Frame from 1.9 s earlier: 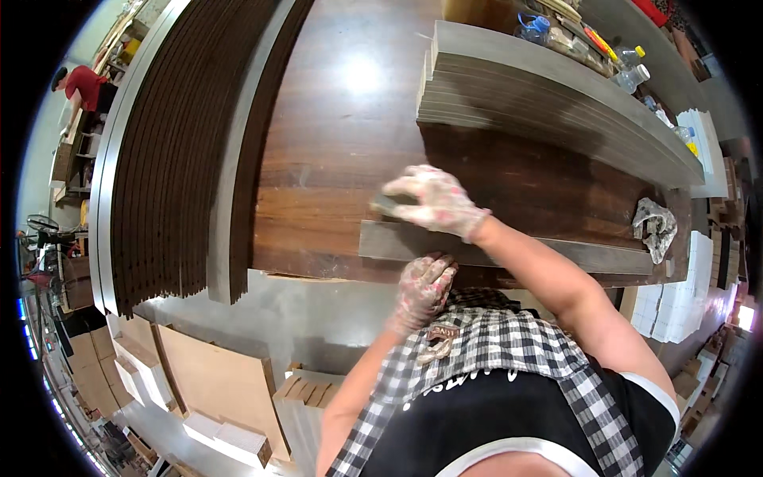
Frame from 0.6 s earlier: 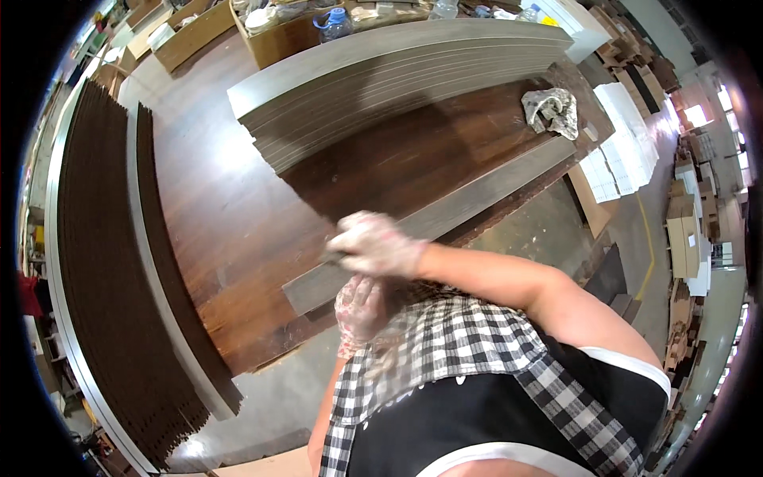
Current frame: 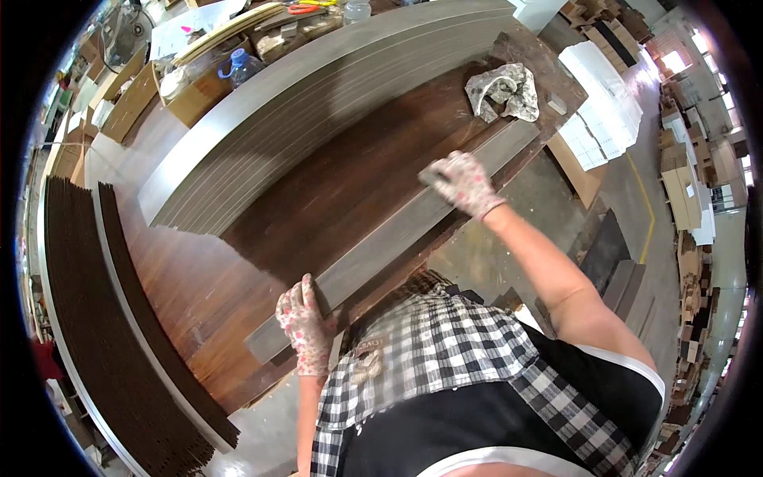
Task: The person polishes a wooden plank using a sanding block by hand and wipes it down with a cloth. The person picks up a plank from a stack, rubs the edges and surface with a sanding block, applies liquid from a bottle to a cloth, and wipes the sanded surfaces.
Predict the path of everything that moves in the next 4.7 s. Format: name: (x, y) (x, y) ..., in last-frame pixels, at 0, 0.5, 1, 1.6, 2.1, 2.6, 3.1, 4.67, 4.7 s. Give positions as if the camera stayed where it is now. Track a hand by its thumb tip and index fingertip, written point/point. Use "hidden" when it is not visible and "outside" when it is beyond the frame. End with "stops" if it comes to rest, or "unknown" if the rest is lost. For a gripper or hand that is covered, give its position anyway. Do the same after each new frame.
dark grey sanding block: (432, 176) (470, 145) (481, 137) (514, 100) (534, 133) (519, 157) (450, 210) (322, 324) (312, 332)
long grey wooden plank: (399, 233) (423, 219) (432, 214) (454, 196) (453, 190) (449, 191) (424, 211) (349, 269) (353, 268)
left hand: (334, 314)/(307, 277) (365, 297)/(345, 254) (365, 309)/(331, 274) (398, 288)/(370, 248) (401, 279)/(366, 243) (393, 281)/(367, 243) (391, 279)/(371, 237) (241, 350)/(241, 342) (241, 350)/(242, 341)
right hand: (426, 177)/(430, 177) (473, 151)/(471, 145) (485, 142)/(481, 136) (520, 111)/(515, 100) (534, 144)/(536, 124) (510, 166)/(518, 144) (450, 229)/(455, 197) (322, 340)/(309, 333) (319, 345)/(308, 335)

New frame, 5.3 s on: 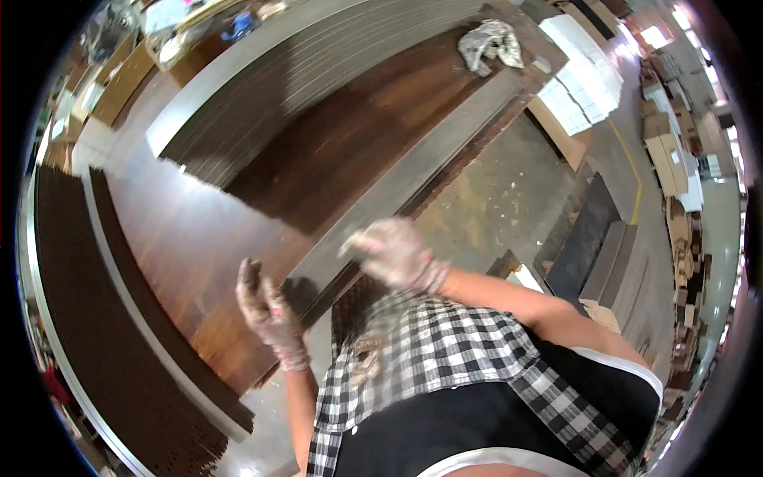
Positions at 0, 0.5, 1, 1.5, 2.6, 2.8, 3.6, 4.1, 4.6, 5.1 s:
dark grey sanding block: (354, 244) (509, 109) (405, 154) (258, 330) (483, 63) (474, 69) (471, 63) (381, 187) (218, 396) (228, 437)
long grey wooden plank: (387, 202) (405, 185) (385, 212) (409, 190) (396, 184) (393, 184) (397, 189) (365, 227) (363, 250) (355, 261)
left hand: (266, 280)/(244, 262) (308, 282)/(301, 266) (364, 276)/(362, 261) (423, 232)/(411, 220) (332, 280)/(301, 242) (321, 285)/(301, 237) (376, 257)/(344, 220) (362, 273)/(332, 249) (409, 273)/(401, 252) (415, 275)/(408, 252)
right hand: (366, 267)/(351, 241) (504, 115)/(510, 99) (424, 160)/(403, 147) (269, 333)/(255, 329) (489, 67)/(487, 56) (479, 77)/(479, 59) (477, 71)/(473, 52) (402, 191)/(378, 178) (233, 399)/(209, 390) (238, 438)/(225, 432)

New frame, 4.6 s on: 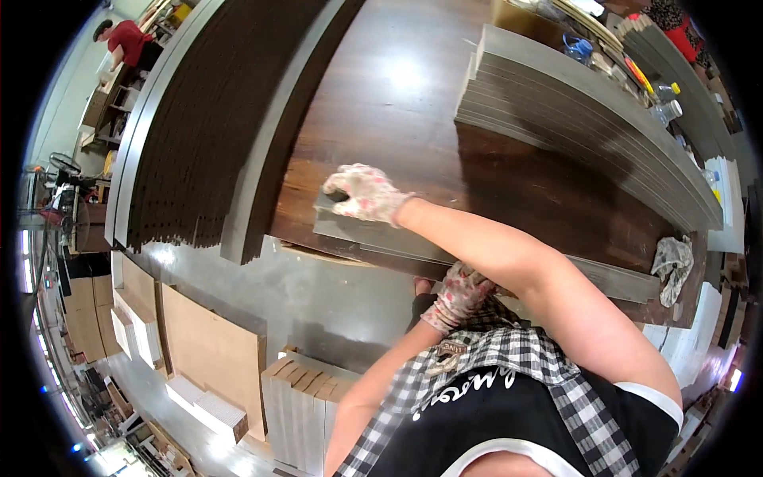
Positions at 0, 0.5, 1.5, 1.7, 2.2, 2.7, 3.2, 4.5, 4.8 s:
dark grey sanding block: (330, 198) (307, 215) (528, 225) (499, 230) (415, 212) (536, 225) (553, 226) stops
long grey wooden plank: (477, 253) (465, 252) (515, 251) (526, 256) (500, 253) (506, 251) (526, 256) stops
left hand: (485, 287)/(496, 274) (486, 292)/(498, 278) (485, 280)/(492, 277) (486, 280)/(495, 277) (472, 277)/(479, 267) (478, 279)/(488, 272) (482, 231)/(472, 228) (488, 235)/(481, 229) (487, 233)/(481, 230)
right hand: (336, 210)/(330, 190) (313, 223)/(310, 211) (533, 243)/(532, 221) (500, 246)/(501, 225) (416, 231)/(411, 209) (537, 233)/(545, 217) (551, 238)/(565, 221) stops

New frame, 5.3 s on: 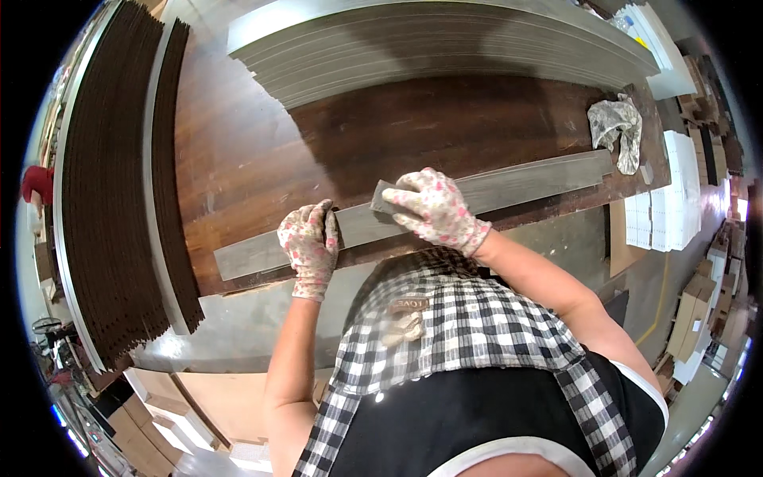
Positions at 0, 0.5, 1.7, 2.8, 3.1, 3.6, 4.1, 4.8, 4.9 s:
dark grey sanding block: (389, 199) (356, 197) (550, 155) (594, 184) (475, 209) (437, 213) (266, 251) (518, 204) (512, 199)
long grey wooden plank: (417, 210) (398, 213) (462, 200) (447, 192) (436, 188) (444, 187) (409, 195) (418, 192) (416, 189)
left hand: (329, 215)/(328, 202) (331, 217)/(328, 197) (311, 215)/(311, 207) (260, 224)/(260, 219) (270, 208)/(271, 201) (294, 204)/(292, 186) (234, 228)/(233, 221) stops
right hand: (397, 218)/(387, 195) (368, 216)/(356, 196) (546, 158)/(546, 156) (590, 199)/(604, 178) (474, 227)/(482, 199) (436, 231)/(446, 200) (278, 257)/(259, 248) (511, 213)/(521, 194) (507, 208)/(523, 189)

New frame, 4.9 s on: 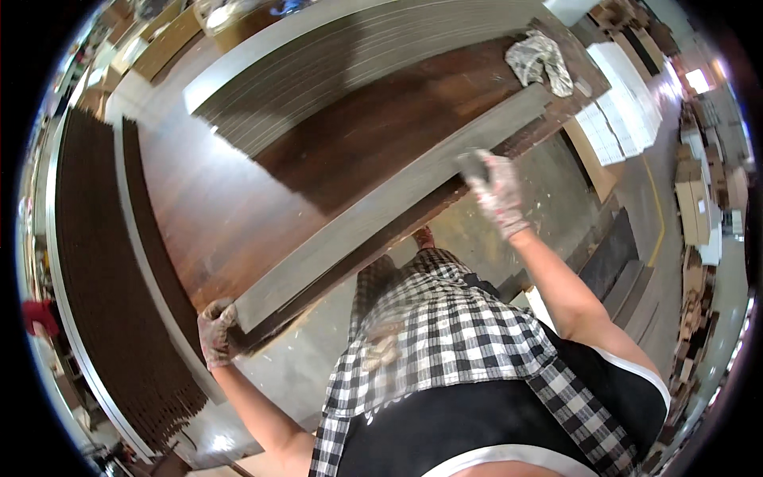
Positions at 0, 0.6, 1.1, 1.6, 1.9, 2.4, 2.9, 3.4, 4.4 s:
dark grey sanding block: (472, 167) (554, 105) (529, 40) (559, 21) (528, 31) (517, 40) (451, 112) stops
long grey wooden plank: (385, 204) (385, 212) (434, 171) (451, 153) (451, 150) (433, 163) (395, 197) (384, 214) (391, 207)
stained white cloth: (539, 61) (539, 61) (510, 59) (535, 51) (513, 61) (499, 77) (424, 170) (385, 201) (367, 198)
left hand: (232, 308)/(232, 305) (193, 352)/(180, 352) (481, 183)/(489, 168) (470, 156)/(474, 142) (438, 179)/(442, 164) (465, 160)/(412, 117) (434, 200)/(421, 178) (374, 227)/(349, 201) (389, 216)/(369, 189)
right hand: (472, 177)/(477, 153) (552, 109)/(560, 98) (530, 51)/(538, 36) (566, 25)/(569, 10) (529, 35)/(541, 24) (527, 46)/(534, 22) (455, 121)/(466, 90) (458, 116)/(462, 93) (454, 115)/(461, 89)

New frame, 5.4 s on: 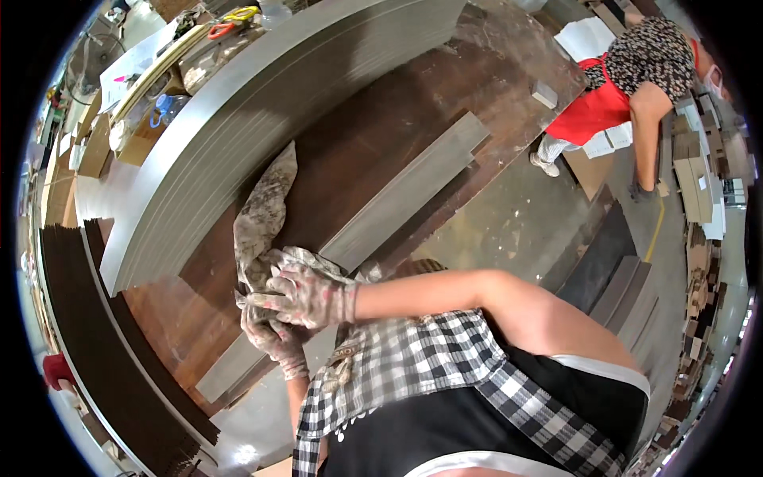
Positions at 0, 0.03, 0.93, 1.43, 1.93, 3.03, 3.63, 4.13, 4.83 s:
dark grey sanding block: (267, 292) (265, 283) (424, 113) (422, 117) (425, 118) (426, 117) (524, 61) (444, 93) (504, 28)
long grey wooden plank: (347, 247) (347, 247) (348, 245) (351, 242) (350, 242) (313, 279) (346, 255) (362, 245) (392, 225)
stained white cloth: (272, 238) (272, 238) (424, 121) (423, 123) (425, 124) (421, 122) (473, 118) stops
left hand: (269, 309)/(248, 299) (267, 309)/(246, 300) (376, 278)/(372, 272) (377, 267)/(375, 260) (388, 255)/(386, 247) (252, 360)/(241, 354) (295, 331)/(264, 303) (304, 332)/(274, 306) (312, 292)/(311, 277)
right hand: (281, 309)/(255, 282) (281, 313)/(250, 290) (419, 121)/(439, 88) (417, 123)/(437, 91) (417, 125)/(437, 93) (423, 117)/(439, 87) (525, 63)/(541, 58) (455, 103)/(458, 80) (506, 30)/(514, 29)

